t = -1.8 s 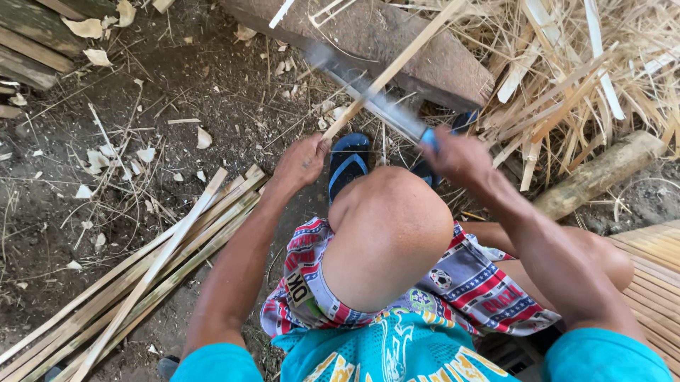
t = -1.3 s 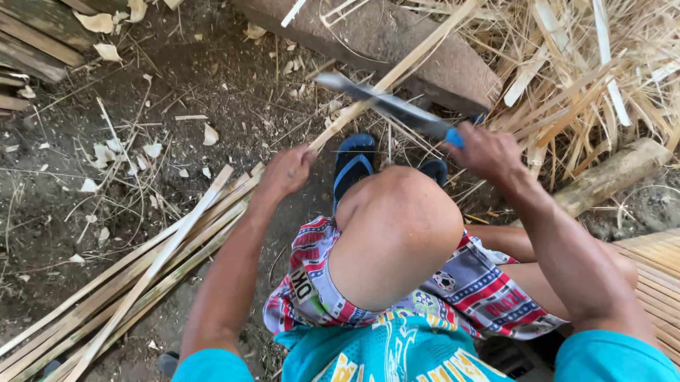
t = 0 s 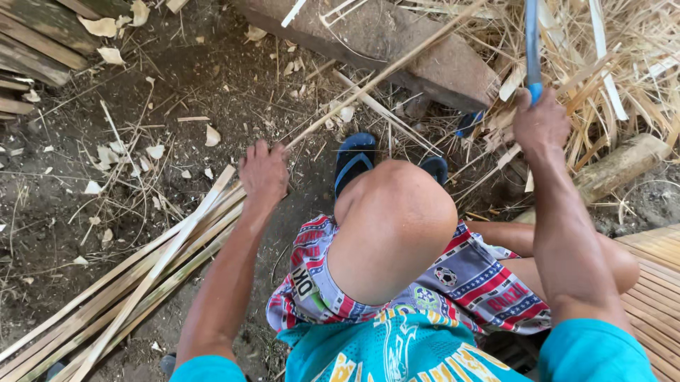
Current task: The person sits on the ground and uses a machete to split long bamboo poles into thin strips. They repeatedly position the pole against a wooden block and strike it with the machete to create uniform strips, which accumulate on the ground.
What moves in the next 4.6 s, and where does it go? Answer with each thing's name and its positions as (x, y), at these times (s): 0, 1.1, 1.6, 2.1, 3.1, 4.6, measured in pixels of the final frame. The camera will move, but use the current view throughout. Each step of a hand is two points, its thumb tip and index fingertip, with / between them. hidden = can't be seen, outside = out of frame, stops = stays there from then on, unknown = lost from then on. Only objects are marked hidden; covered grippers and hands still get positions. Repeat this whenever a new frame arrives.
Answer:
machete with blue handle: (532, 45) (376, 95) (444, 57) (472, 52) (453, 56) (509, 40)
thin bamboo strip: (345, 104) (371, 87) (361, 95) (353, 106) (349, 100) (327, 130)
left hand: (289, 151)/(281, 148) (332, 133)/(327, 142) (328, 143)/(323, 145) (321, 144)/(316, 138) (350, 110)/(348, 101) (303, 158)/(294, 156)
right hand: (514, 92)/(525, 105) (428, 149)/(442, 148) (463, 106)/(481, 108) (483, 86)/(501, 91) (463, 96)/(479, 105) (512, 79)/(524, 97)

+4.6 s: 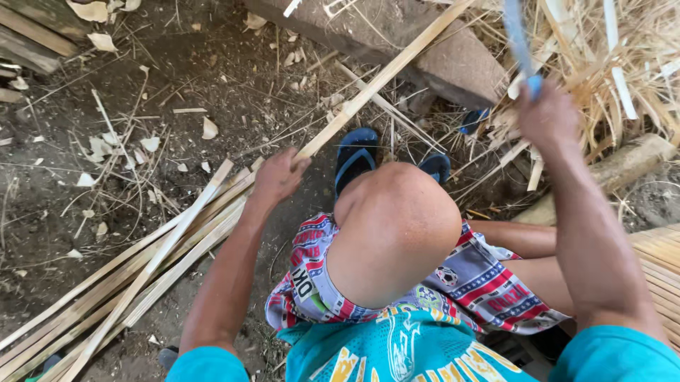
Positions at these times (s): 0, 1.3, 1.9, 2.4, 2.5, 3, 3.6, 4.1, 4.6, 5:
machete with blue handle: (518, 42) (390, 107) (414, 78) (415, 70) (378, 115) (474, 65) (461, 57) (432, 68) (361, 122) (393, 102)
thin bamboo strip: (329, 129) (336, 131) (336, 124) (361, 98) (350, 111) (369, 100) (340, 123) (337, 129) (358, 108) (338, 125)
left hand: (305, 157)/(296, 154) (315, 152)/(316, 147) (303, 157)/(307, 141) (355, 113)/(352, 96) (341, 126)/(339, 120) (359, 120)/(356, 95) (322, 145)/(321, 152) (325, 149)/(322, 156) (339, 134)/(328, 131) (325, 142)/(316, 143)
right hand: (519, 82)/(531, 101) (442, 141)/(458, 140) (449, 133)/(467, 132) (447, 132)/(461, 137) (435, 146)/(453, 143) (476, 108)/(493, 116) (474, 104)/(491, 112) (463, 120)/(481, 125) (425, 162)/(434, 154) (443, 135)/(461, 131)

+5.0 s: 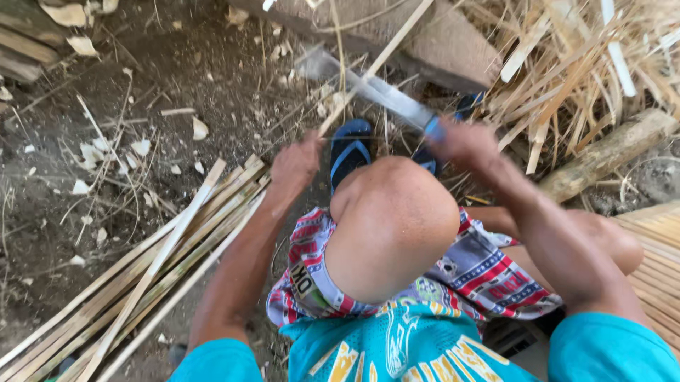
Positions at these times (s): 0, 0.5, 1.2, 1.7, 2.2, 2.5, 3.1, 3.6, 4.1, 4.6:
machete with blue handle: (382, 95) (374, 89) (497, 41) (399, 55) (366, 106) (399, 88) (401, 71) (360, 122) (430, 54) (445, 49)
thin bamboo strip: (329, 122) (334, 109) (315, 128) (351, 103) (339, 123) (337, 144) (328, 124) (327, 122) (336, 121) (324, 129)
left hand: (317, 140)/(308, 142) (328, 119)/(325, 130) (305, 154)/(291, 148) (350, 104)/(346, 119) (332, 132)/(328, 152) (326, 148)/(323, 163) (316, 141)/(311, 142) (311, 136)/(306, 132) (337, 133)/(320, 131) (327, 136)/(307, 136)
right hand: (435, 125)/(454, 120) (421, 135)/(437, 131) (490, 89)/(510, 99) (434, 121)/(451, 120) (434, 130)/(448, 135) (450, 123)/(468, 115) (448, 126)/(461, 121) (419, 160)/(433, 153) (452, 110)/(466, 117) (473, 103)/(486, 89)

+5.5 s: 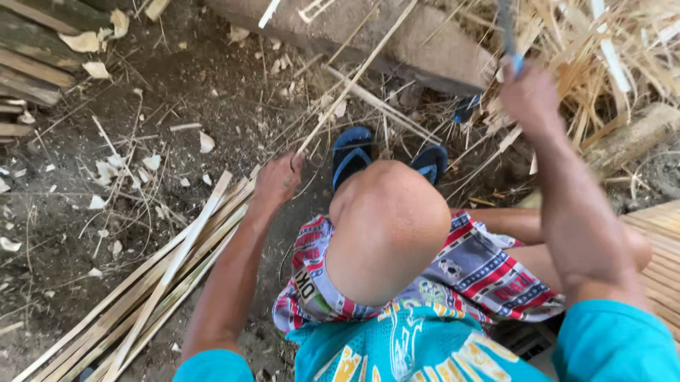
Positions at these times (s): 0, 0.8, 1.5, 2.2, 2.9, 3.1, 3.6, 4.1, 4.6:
machete with blue handle: (509, 32) (465, 37) (388, 57) (301, 49) outside outside outside outside (474, 33)
thin bamboo strip: (310, 138) (309, 127) (240, 210) (138, 282) (138, 282) (138, 282) (138, 282) (138, 282) hidden
wide bamboo strip: (157, 7) (157, 7) (157, 7) (157, 7) (157, 7) (157, 7) outside outside (400, 40)
left hand: (299, 152)/(297, 160) (305, 141)/(295, 131) (280, 193)/(275, 180) (252, 173)/(245, 161) (153, 17)/outside outside outside outside (345, 101)/(350, 104)
right hand: (502, 63)/(513, 80) (472, 70)/(475, 83) (413, 119)/(425, 122) (344, 123)/(359, 123) outside outside outside/(246, 1) (292, 26)/(300, 13) (468, 107)/(480, 102)

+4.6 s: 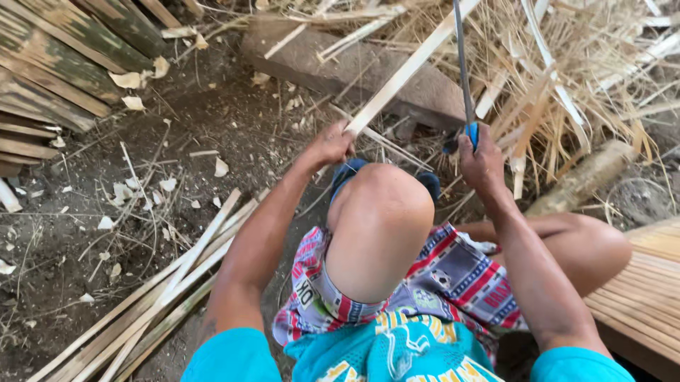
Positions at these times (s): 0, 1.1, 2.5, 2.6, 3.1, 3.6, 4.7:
machete with blue handle: (464, 74) (435, 75) (446, 71) (439, 75) (438, 68) (456, 69) (433, 82)
wide bamboo strip: (406, 70) (389, 84) (371, 98) (364, 102) (344, 115) (338, 125) (326, 142)
left hand: (354, 128)/(357, 133) (338, 151)/(335, 163) (324, 161)/(316, 170) (343, 148)/(329, 133) (311, 169)/(295, 161) (318, 166)/(306, 148) (305, 179)/(297, 184)
right hand: (463, 134)/(472, 131) (450, 111)/(466, 114) (466, 112)/(481, 124) (451, 110)/(466, 118) (455, 104)/(471, 107) (467, 96)/(484, 101) (462, 129)/(470, 133)

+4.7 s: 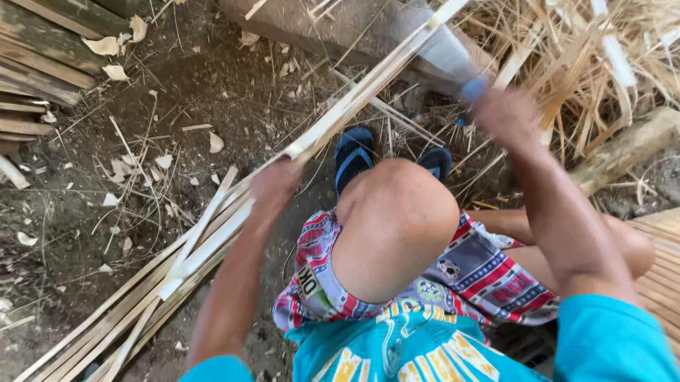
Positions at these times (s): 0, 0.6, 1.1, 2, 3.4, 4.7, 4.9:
machete with blue handle: (444, 51) (405, 64) (460, 57) (462, 56) (376, 70) (387, 56) (353, 69)
wide bamboo strip: (317, 136) (338, 123) (338, 130) (326, 138) (322, 142) (312, 156) (306, 160)
frayed bamboo sliver: hidden hidden hidden hidden (337, 119) (296, 113) (297, 110)
left hand: (300, 167)/(292, 172) (340, 139)/(326, 130) (345, 145)/(326, 133) (314, 154)/(301, 147) (321, 157)/(310, 149) (275, 156)/(291, 156) (254, 173)/(277, 175)
right hand: (476, 109)/(485, 112) (440, 113)/(461, 117) (473, 101)/(491, 108) (475, 94)/(496, 98) (424, 120)/(443, 114) (404, 113)/(421, 116) (384, 127)/(401, 127)

